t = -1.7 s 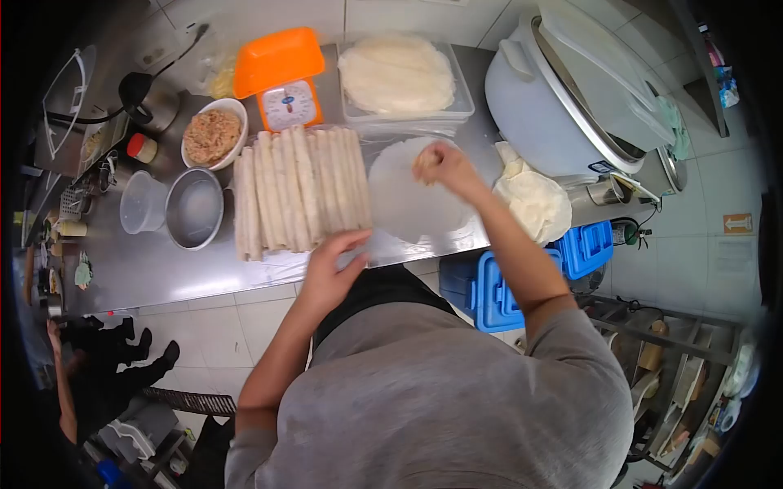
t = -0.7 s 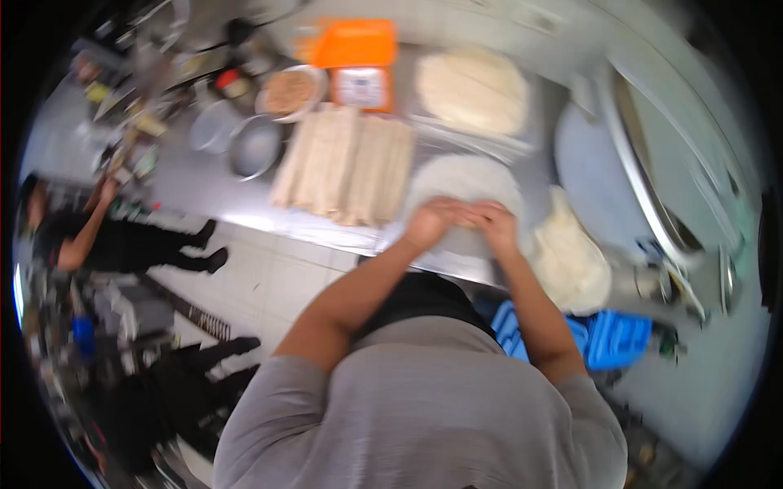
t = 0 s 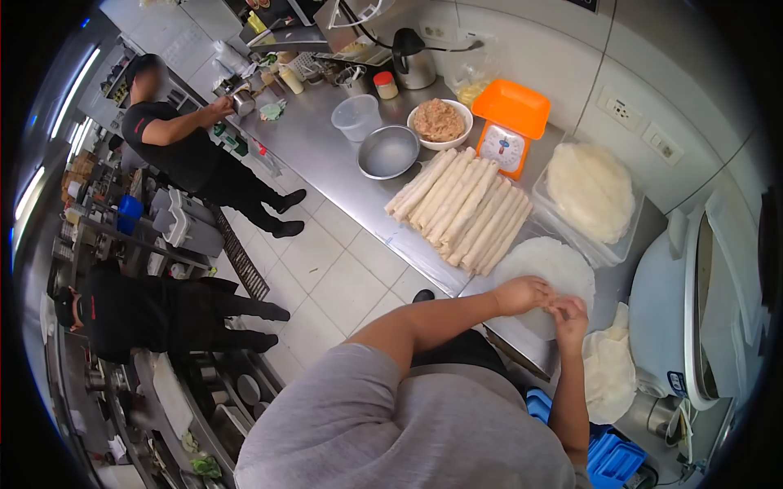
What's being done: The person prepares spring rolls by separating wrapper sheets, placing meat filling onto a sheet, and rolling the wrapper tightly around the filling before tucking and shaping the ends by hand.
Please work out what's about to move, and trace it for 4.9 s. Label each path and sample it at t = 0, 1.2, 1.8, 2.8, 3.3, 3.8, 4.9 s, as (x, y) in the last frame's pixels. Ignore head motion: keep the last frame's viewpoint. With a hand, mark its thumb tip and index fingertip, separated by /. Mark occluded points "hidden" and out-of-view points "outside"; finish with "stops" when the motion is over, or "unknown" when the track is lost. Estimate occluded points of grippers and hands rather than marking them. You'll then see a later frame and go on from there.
portion of minced meat filling: (551, 306) (553, 316) (520, 290) (510, 281) (532, 303) stops
left hand: (538, 308)/(549, 302) (562, 321)/(570, 311) (529, 298)/(535, 288) (517, 289)/(529, 272) (458, 140)/(452, 131) (462, 139)/(459, 139) (514, 285)/(523, 276)
right hand: (551, 312)/(556, 302) (569, 321)/(576, 312) (548, 315)/(553, 300) (533, 302)/(538, 287) (561, 287)/(565, 276) (553, 275)/(556, 266) (528, 292)/(538, 265)

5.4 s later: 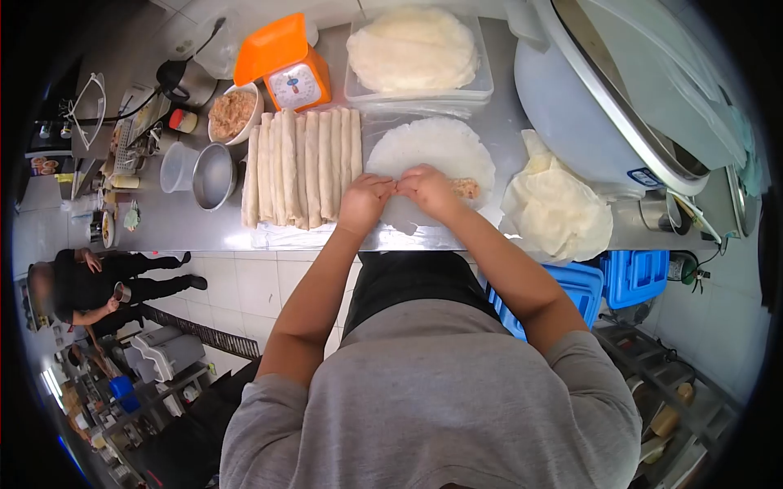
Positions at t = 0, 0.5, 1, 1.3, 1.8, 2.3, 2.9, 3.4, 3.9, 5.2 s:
portion of minced meat filling: (461, 188) (429, 186) (448, 189) (458, 189) (472, 188) (457, 186) (419, 190) (461, 187) (440, 189) (416, 189)
left hand: (392, 193)/(393, 183) (416, 196)/(416, 184) (441, 195)/(440, 183) (459, 197)/(459, 183) (484, 195)/(485, 187) (442, 196)/(443, 182) (400, 197)/(399, 184) (389, 199)/(388, 183) (387, 225)/(390, 215) (439, 142)/(455, 135)
right hand: (403, 195)/(393, 182) (431, 196)/(426, 180) (455, 198)/(452, 184) (471, 199)/(469, 186) (493, 197)/(491, 164) (502, 198)/(501, 154) (433, 197)/(433, 190) (412, 199)/(410, 191) (475, 226)/(472, 214) (413, 206)/(419, 189)

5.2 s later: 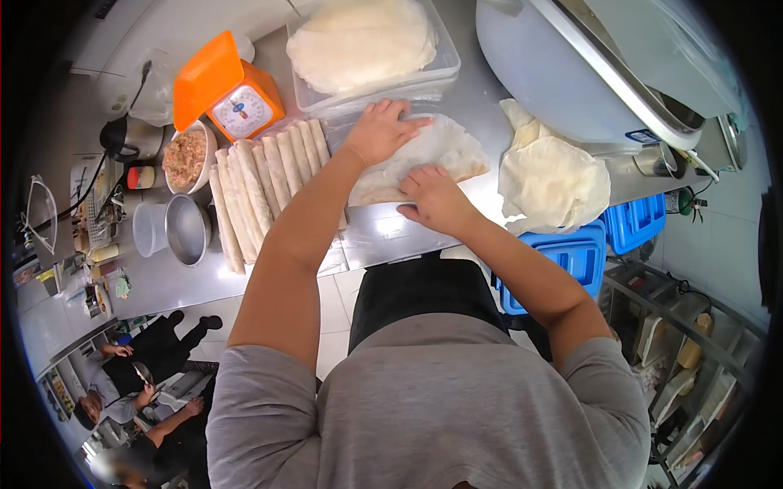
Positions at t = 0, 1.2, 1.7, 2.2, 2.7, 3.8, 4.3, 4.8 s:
thin white spring roll wrapper: (414, 161) (412, 157) (367, 161) (367, 161) (378, 168) (313, 201) (236, 207) (373, 172)
left hand: (414, 134)/(430, 122) (415, 128)/(430, 108) (201, 304)/(186, 256) (150, 349)/(142, 323) (357, 219)/(368, 200) (327, 248)/(331, 218) (230, 312)/(229, 291) (354, 221)/(365, 208)
right hand: (403, 211)/(405, 192) (448, 192)/(448, 168) (210, 207)/(205, 184) (150, 231)/(172, 221) (377, 148)/(390, 134) (277, 143)/(287, 126) (170, 251)/(180, 229) (398, 184)/(408, 148)

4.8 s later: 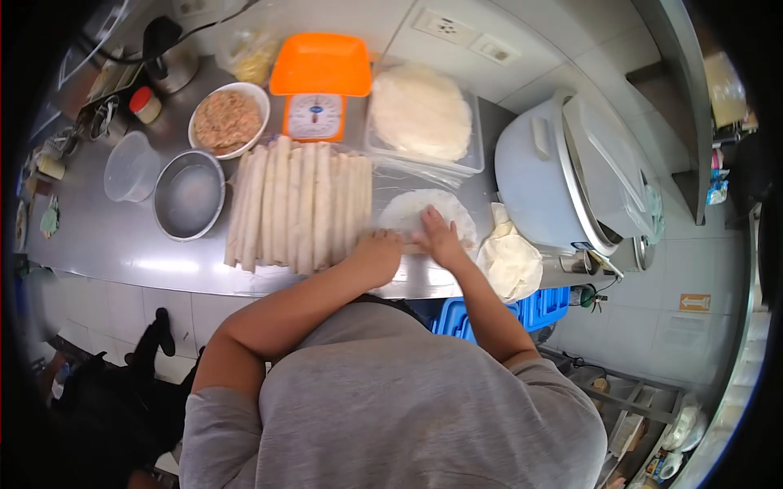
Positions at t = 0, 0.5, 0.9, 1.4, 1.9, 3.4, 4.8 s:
thin white spring roll wrapper: (418, 225) (441, 231) (453, 234) (453, 252) (455, 252) (453, 227) (495, 204)
left hand: (388, 257)/(394, 249) (385, 261)/(387, 247) (388, 259)/(391, 241) (407, 268)/(405, 256) (416, 264)/(426, 256) (423, 232)/(427, 224) (489, 178)/(484, 185)
right hand: (414, 239)/(427, 215) (434, 225)/(451, 194) (467, 237)/(479, 211) (459, 268)/(463, 259) (464, 263)/(463, 255) (453, 232)/(452, 228) (474, 217)/(467, 203)

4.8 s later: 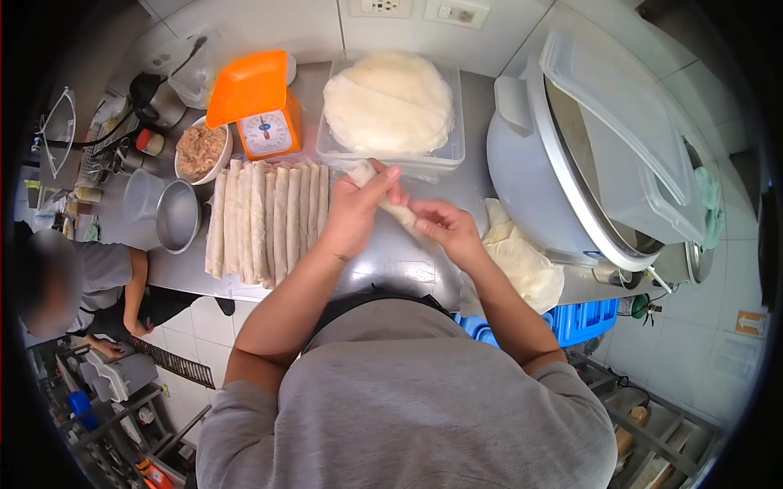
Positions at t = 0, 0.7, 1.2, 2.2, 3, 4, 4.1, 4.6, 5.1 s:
thin white spring roll wrapper: (398, 209) (422, 227) (421, 234) (422, 278) hidden (412, 245) (417, 250) (404, 219) (416, 214)
left hand: (397, 174)/(393, 184) (442, 239)/(428, 245) (443, 249)/(429, 252) (447, 246)/(433, 252) (458, 255)/(459, 253) (361, 178)/(371, 181) (383, 204)/(384, 191) (428, 223)/(419, 226) (432, 217)/(419, 223)
right hand: (418, 223)/(414, 205) (463, 210)/(424, 216) (465, 243)/(432, 226) (420, 282)/(413, 233) (417, 304)/(429, 255) (413, 248)/(406, 261) (415, 242)/(410, 261) (426, 250)/(430, 218) (410, 252)/(421, 220)

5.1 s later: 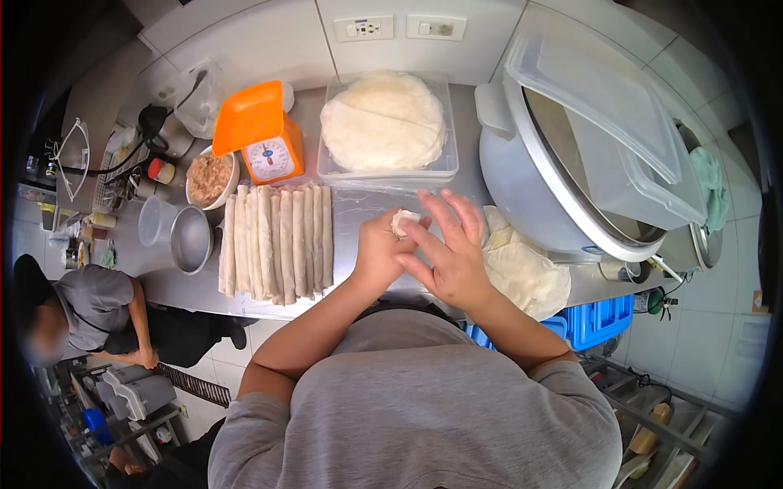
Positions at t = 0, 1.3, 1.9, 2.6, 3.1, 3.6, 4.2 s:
thin white spring roll wrapper: (405, 224) (401, 242) (395, 240) (372, 308) (370, 305) (390, 294) (377, 288)
left hand: (423, 226)/(411, 233) (427, 240)/(415, 249) (423, 240)/(411, 243) (438, 265)/(432, 265) (439, 278)/(417, 278) (450, 265)/(433, 269) (440, 231)/(425, 240)
right hand: (400, 259)/(407, 228) (414, 262)/(413, 236) (415, 270)/(408, 232) (405, 299)/(410, 252) (423, 271)/(406, 239) (439, 260)/(420, 237) (418, 257)/(408, 218)

